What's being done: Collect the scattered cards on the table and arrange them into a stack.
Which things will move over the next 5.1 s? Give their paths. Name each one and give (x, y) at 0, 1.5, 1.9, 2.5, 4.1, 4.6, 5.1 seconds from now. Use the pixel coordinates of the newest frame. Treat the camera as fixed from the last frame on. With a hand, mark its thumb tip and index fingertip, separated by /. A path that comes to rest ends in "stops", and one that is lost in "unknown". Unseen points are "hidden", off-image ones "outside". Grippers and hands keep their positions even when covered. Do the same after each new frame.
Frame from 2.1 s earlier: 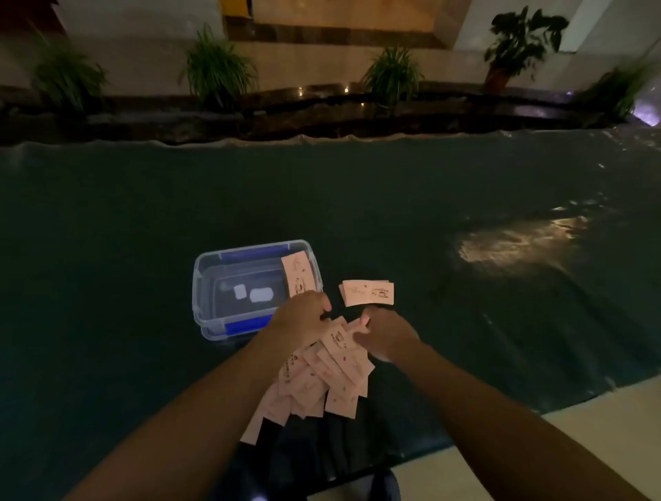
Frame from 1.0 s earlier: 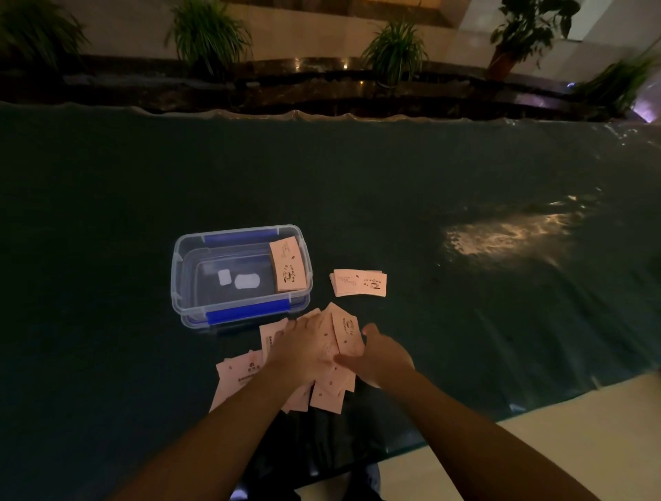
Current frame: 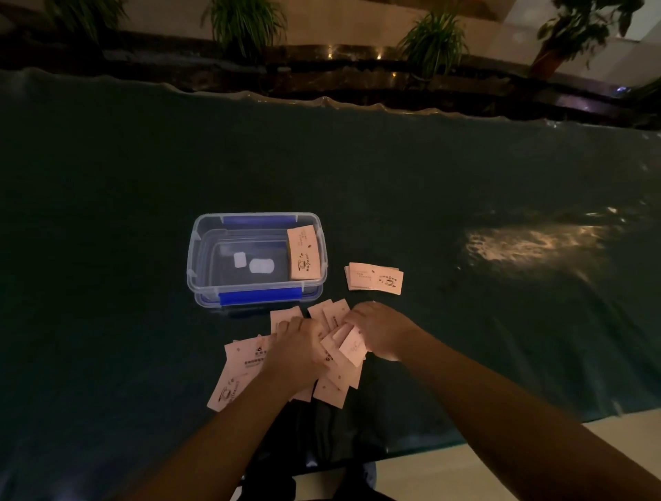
bunch of pink cards: (339, 349) (356, 372) (366, 368) (396, 354) (394, 352) (364, 348) (367, 346)
right hand: (366, 344)/(345, 317) (382, 368)/(350, 341) (390, 369)/(361, 344) (395, 348)/(397, 344) (391, 348)/(391, 335) (363, 342)/(370, 326) (367, 342)/(377, 327)

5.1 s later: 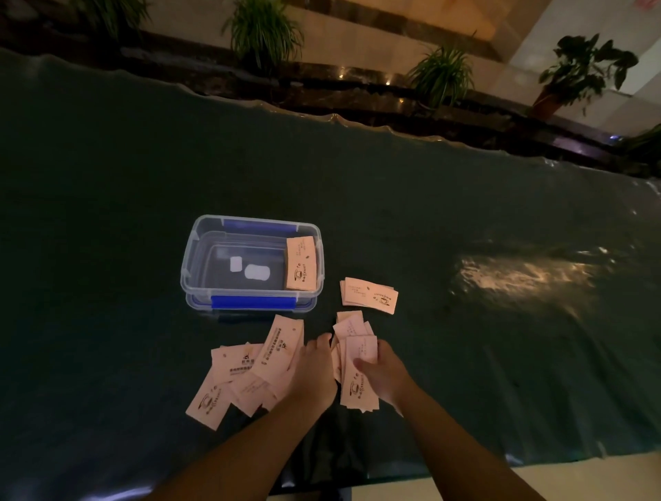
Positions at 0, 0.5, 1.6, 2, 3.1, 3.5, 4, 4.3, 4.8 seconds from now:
bunch of pink cards: (356, 364) (360, 359) (332, 380) (334, 383) (345, 367) (356, 371) (288, 376) (283, 381) (327, 392)
left hand: (328, 370)/(327, 332) (346, 366)/(335, 347) (300, 366)/(295, 332) (296, 360)/(276, 323) (333, 379)/(335, 360) (295, 397)/(242, 356) (255, 400)/(215, 363) (266, 388)/(257, 359) (288, 381)/(294, 362)
right hand: (356, 359)/(367, 345) (360, 358)/(366, 351) (326, 381)/(329, 361) (334, 383)/(338, 364) (344, 366)/(344, 350) (352, 369)/(349, 347) (305, 394)/(291, 351) (301, 404)/(279, 353) (331, 420)/(327, 375)

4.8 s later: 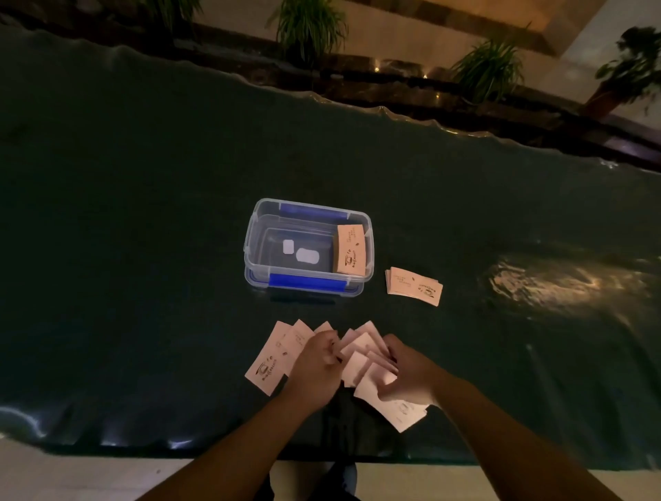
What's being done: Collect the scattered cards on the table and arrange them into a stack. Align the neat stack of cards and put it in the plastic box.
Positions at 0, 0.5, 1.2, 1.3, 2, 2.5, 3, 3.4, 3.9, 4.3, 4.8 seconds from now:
bunch of pink cards: (374, 372) (371, 372) (341, 366) (342, 364) (331, 377) (343, 377) (335, 347) (337, 329) (355, 316) (417, 308) (447, 289)
left hand: (337, 359)/(342, 341) (293, 363)/(284, 337) (321, 379)/(318, 342) (317, 379)/(323, 347) (286, 370)/(261, 336) (277, 353)/(280, 347) (315, 329)/(325, 339) (342, 320)/(330, 307) (366, 306)/(366, 286) (420, 299)/(415, 287) (457, 295)/(431, 286)
right hand: (378, 398)/(373, 357) (367, 370)/(369, 349) (336, 374)/(345, 344) (340, 373)/(345, 339) (334, 400)/(327, 344) (343, 386)/(338, 348) (344, 351)/(337, 335) (342, 328)/(335, 317) (369, 305)/(361, 294) (441, 305)/(433, 294) (466, 299)/(468, 291)

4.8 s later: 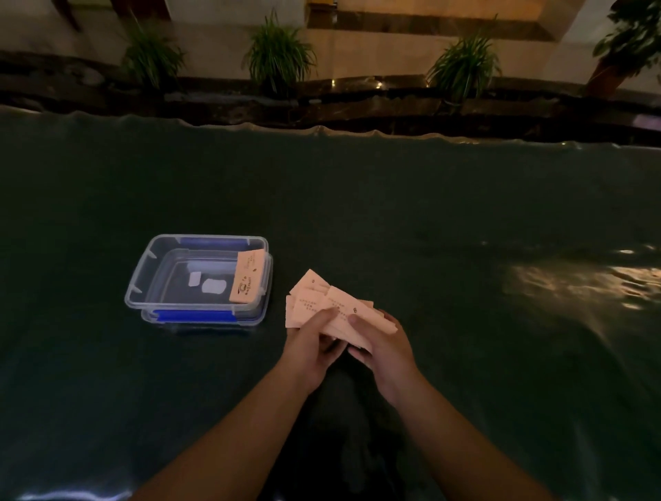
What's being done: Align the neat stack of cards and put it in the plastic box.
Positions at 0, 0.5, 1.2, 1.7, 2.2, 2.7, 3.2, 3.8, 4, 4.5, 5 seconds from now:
bunch of pink cards: (335, 311) (331, 302) (329, 309) (331, 322) (332, 338) (332, 339) (333, 326) (327, 330) stops
left hand: (338, 317)/(324, 308) (331, 300)/(296, 305) (323, 310)/(302, 301) (323, 342)/(310, 300) (317, 367)/(306, 309) (319, 366)/(315, 319) (335, 356)/(327, 300) (338, 362)/(326, 303) (336, 372)/(314, 289) (330, 360)/(323, 301) (331, 358)/(325, 309)
right hand: (347, 321)/(367, 310) (342, 303)/(361, 294) (337, 312)/(358, 299) (341, 344)/(359, 296) (336, 370)/(362, 315) (340, 374)/(350, 315) (319, 363)/(334, 314) (323, 364)/(339, 302) (314, 370)/(339, 298) (317, 362)/(328, 305) (315, 363)/(327, 313)

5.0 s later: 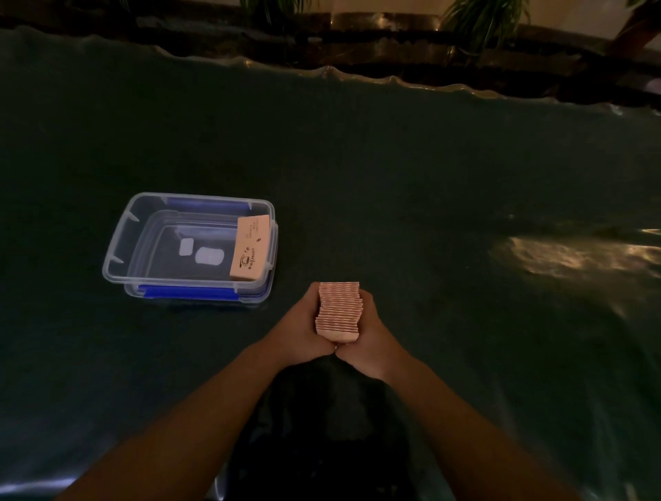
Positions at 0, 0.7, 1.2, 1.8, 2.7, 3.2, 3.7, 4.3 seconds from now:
bunch of pink cards: (339, 311) (352, 301) (346, 311) (346, 314) (308, 257) (195, 217) (174, 231) (204, 245)
left hand: (350, 346)/(342, 289) (339, 336)/(331, 277) (335, 347)/(316, 269) (335, 342)/(323, 286) (301, 279)/(293, 238) (175, 209)/(188, 196) (159, 208)/(174, 215) (195, 224)/(199, 230)
right hand: (330, 349)/(343, 293) (366, 343)/(373, 291) (356, 348)/(386, 278) (360, 346)/(376, 291) (320, 306)/(324, 271) (204, 206)/(220, 199) (195, 212)/(180, 226) (221, 228)/(211, 243)

